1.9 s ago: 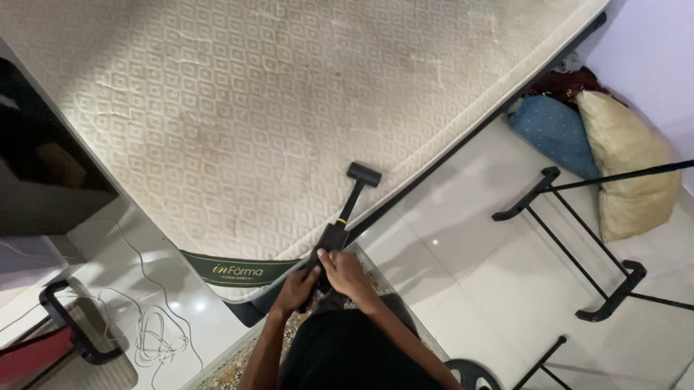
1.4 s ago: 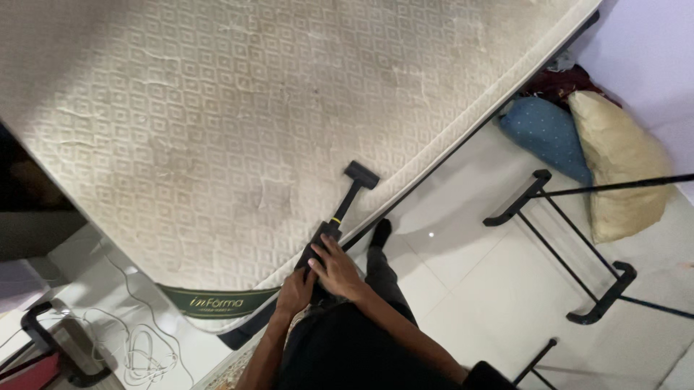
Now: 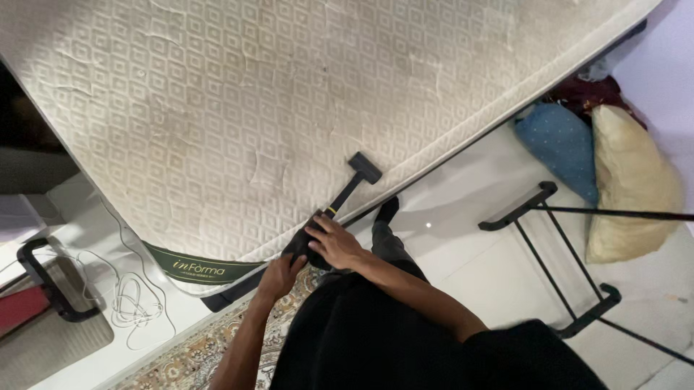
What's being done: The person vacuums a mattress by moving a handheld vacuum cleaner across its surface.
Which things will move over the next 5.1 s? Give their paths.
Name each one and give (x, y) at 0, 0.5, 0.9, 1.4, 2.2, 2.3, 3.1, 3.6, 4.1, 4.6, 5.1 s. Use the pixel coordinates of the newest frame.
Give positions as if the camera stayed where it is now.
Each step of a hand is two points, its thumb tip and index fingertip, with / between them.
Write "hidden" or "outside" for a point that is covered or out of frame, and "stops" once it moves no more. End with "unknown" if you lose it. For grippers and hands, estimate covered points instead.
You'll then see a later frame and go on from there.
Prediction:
black handheld vacuum cleaner: (327, 214) (385, 165) (395, 160) (369, 184) (458, 120) (448, 129) (444, 131) (496, 86) (440, 141) (478, 102) (524, 67)
left hand: (303, 257)/(293, 266) (363, 201)/(351, 203) (373, 197)/(361, 205) (345, 224)/(331, 229) (438, 150)/(421, 159) (426, 162)/(410, 165) (427, 168)/(411, 176) (477, 119)/(460, 126) (422, 177)/(406, 185) (460, 137)/(443, 144) (508, 97)/(488, 106)
right hand: (311, 245)/(307, 229) (372, 188)/(367, 174) (381, 182)/(376, 169) (355, 213)/(350, 196) (444, 138)/(439, 127) (431, 151)/(427, 140) (434, 153)/(428, 142) (481, 103)/(478, 96) (428, 165)/(423, 149) (470, 122)/(463, 113) (512, 85)/(504, 79)

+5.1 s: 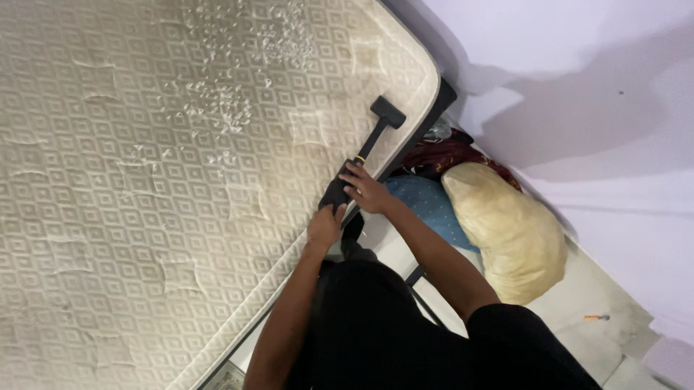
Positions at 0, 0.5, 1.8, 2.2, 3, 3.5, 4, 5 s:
black handheld vacuum cleaner: (357, 164) (313, 230) (351, 186) (327, 234) (380, 150) (307, 264) (326, 231) (292, 299)
left hand: (344, 205)/(333, 210) (300, 285)/(291, 290) (340, 237)/(327, 239) (319, 290)/(306, 295) (373, 197)/(360, 202) (301, 328)/(292, 334) (322, 287)/(310, 293) (288, 360)/(280, 364)
right hand: (346, 189)/(341, 178) (306, 271)/(297, 250) (341, 220)/(337, 204) (323, 275)/(314, 254) (371, 173)/(368, 162) (304, 308)/(294, 282) (324, 264)/(316, 247) (293, 336)/(281, 310)

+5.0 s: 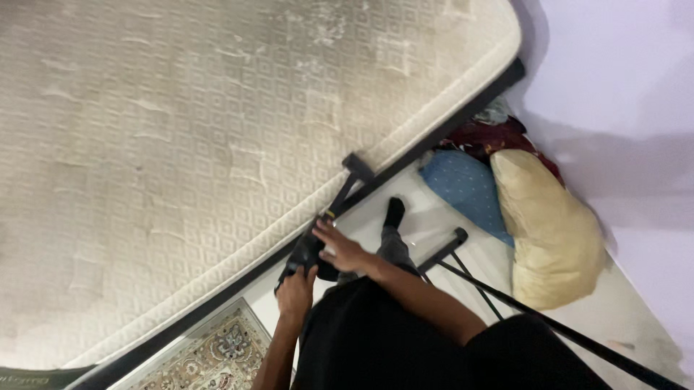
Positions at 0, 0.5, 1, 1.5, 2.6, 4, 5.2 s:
black handheld vacuum cleaner: (326, 219) (344, 205) (375, 182) (309, 241) (340, 209) (308, 223) (236, 293)
left hand: (315, 268)/(304, 276) (334, 249)/(322, 258) (373, 228)/(361, 236) (302, 296)/(292, 304) (335, 252)/(325, 259) (300, 266)/(291, 273) (220, 347)/(212, 353)
right hand: (320, 254)/(314, 228) (340, 237)/(333, 215) (373, 211)/(369, 195) (307, 273)/(299, 250) (338, 234)/(334, 217) (308, 245)/(307, 222) (238, 325)/(235, 298)

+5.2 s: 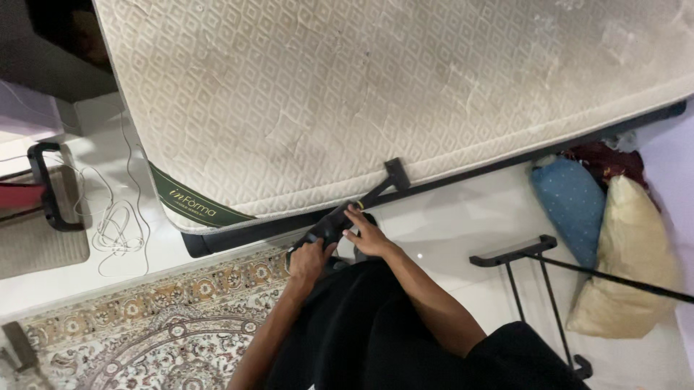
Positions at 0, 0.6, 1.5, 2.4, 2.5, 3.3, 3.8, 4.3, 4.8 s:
black handheld vacuum cleaner: (355, 207) (383, 193) (258, 237) (306, 127) (301, 139) (252, 217) (296, 154) (295, 153) (239, 206)
left hand: (334, 244)/(320, 248) (363, 224)/(349, 228) (232, 281)/(225, 289) (292, 165)/(290, 179) (286, 172)/(283, 184) (225, 262)/(223, 275) (271, 188)/(268, 202) (268, 188)/(267, 202) (204, 248)/(202, 259)
right hand: (344, 236)/(345, 212) (373, 213)/(377, 193) (247, 270)/(247, 243) (302, 154)/(299, 136) (296, 163)/(293, 145) (243, 255)/(242, 227) (287, 185)/(286, 163) (284, 181)/(287, 160) (221, 238)/(229, 212)

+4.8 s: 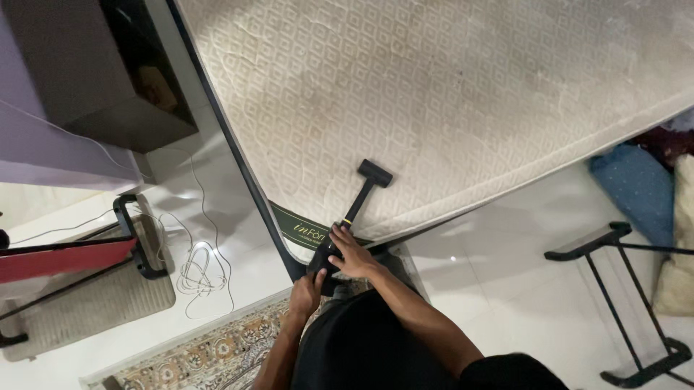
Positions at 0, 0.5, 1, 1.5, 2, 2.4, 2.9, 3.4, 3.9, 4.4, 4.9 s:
black handheld vacuum cleaner: (344, 225) (369, 177) (363, 180) (311, 231) (352, 186) (383, 142) (344, 208) (316, 245) (370, 197) (394, 177) (348, 232)
left hand: (323, 270)/(318, 281) (351, 211)/(345, 226) (344, 216)/(338, 229) (281, 274)/(277, 285) (329, 222)/(321, 235) (363, 175)/(355, 191) (318, 245)/(311, 255) (288, 285)/(281, 294) (346, 233)/(337, 247) (374, 210)/(364, 223) (320, 271)/(312, 283)
right hand: (331, 259)/(332, 232) (357, 201)/(355, 184) (349, 205)/(350, 186) (292, 262)/(297, 238) (336, 212)/(339, 191) (367, 163)/(371, 146) (325, 230)/(330, 210) (296, 273)/(302, 248) (355, 220)/(355, 202) (378, 198)/(382, 181) (327, 260)/(335, 236)

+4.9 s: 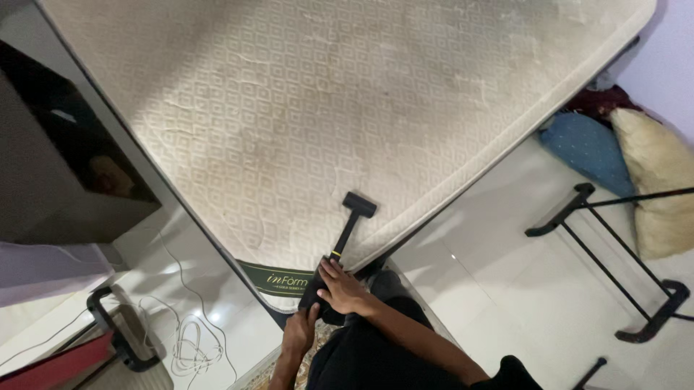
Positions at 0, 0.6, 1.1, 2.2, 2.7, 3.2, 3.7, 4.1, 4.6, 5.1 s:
black handheld vacuum cleaner: (333, 259) (382, 172) (384, 174) (384, 183) (408, 138) (386, 213) (401, 179) (423, 118) (420, 199) (430, 174)
left hand: (315, 304)/(311, 318) (370, 208)/(362, 224) (376, 213)/(371, 227) (374, 222)/(368, 235) (403, 170)/(395, 187) (375, 260)/(369, 273) (396, 223)/(389, 230) (424, 150)/(416, 165) (417, 244)/(410, 254) (421, 215)/(406, 225)
right hand: (319, 292)/(321, 266) (370, 199)/(371, 182) (372, 198)/(373, 180) (375, 211)/(374, 192) (399, 159)/(397, 145) (382, 247)/(376, 224) (400, 203)/(393, 187) (417, 139)/(411, 128) (421, 229)/(412, 210) (428, 199)/(422, 179)

